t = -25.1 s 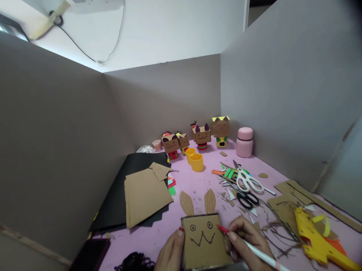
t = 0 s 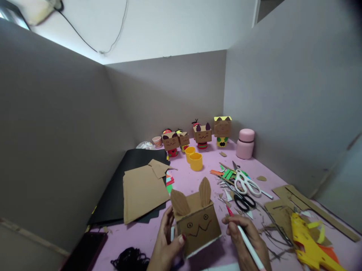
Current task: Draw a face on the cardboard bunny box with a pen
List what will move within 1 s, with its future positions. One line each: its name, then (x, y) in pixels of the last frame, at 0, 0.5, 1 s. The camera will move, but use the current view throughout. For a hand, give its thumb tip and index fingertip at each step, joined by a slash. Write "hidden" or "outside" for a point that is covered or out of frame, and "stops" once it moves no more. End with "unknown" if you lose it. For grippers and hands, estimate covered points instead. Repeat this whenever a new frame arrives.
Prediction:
cardboard bunny box: (197, 224) (194, 208) (196, 212)
left hand: (181, 232)/(176, 204) (183, 224)/(179, 192) (154, 222)/(155, 231)
right hand: (231, 224)/(227, 224) (227, 217)/(222, 221) (230, 219)/(224, 224)

